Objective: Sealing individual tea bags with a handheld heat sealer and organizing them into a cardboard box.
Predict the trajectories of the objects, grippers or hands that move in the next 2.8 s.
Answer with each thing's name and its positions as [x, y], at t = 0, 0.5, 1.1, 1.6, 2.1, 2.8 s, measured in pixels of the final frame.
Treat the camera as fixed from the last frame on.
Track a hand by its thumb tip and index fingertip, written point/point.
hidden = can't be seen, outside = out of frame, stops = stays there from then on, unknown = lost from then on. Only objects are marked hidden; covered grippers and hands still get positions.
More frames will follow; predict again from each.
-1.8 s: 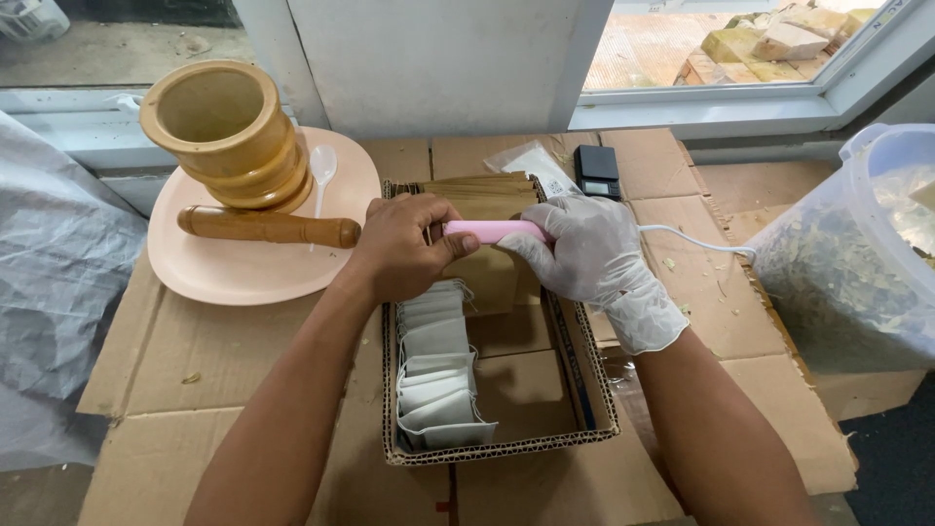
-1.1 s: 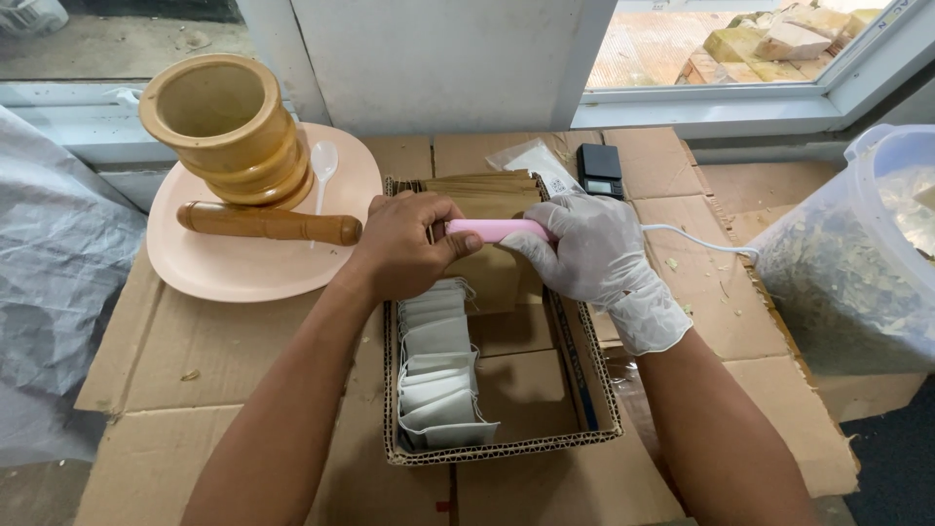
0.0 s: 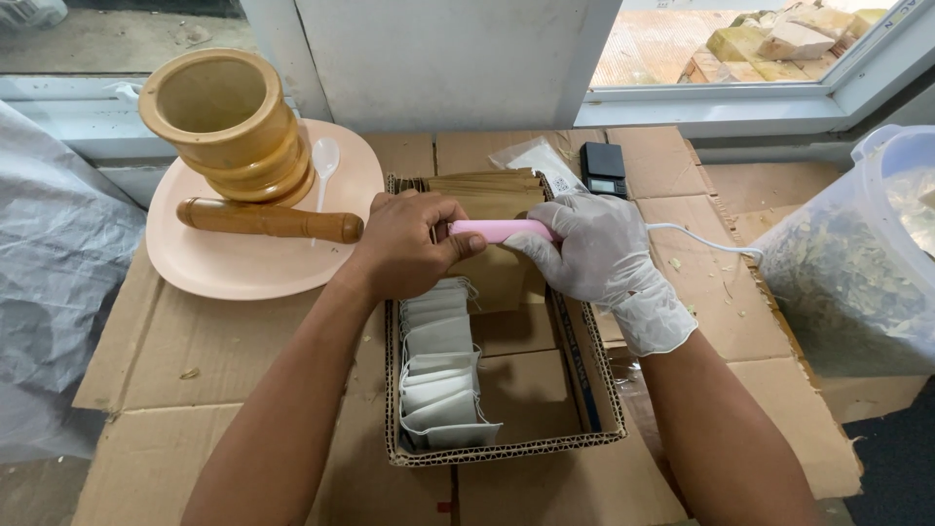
left hand: [488, 242]/[464, 241] [489, 242]/[463, 244] [488, 242]/[464, 243] [497, 257]/[472, 208] [486, 260]/[465, 220] [479, 254]/[463, 209]
right hand: [510, 234]/[531, 228] [509, 237]/[530, 227] [510, 236]/[530, 230] [521, 227]/[544, 219] [521, 232]/[546, 218] [522, 233]/[541, 202]

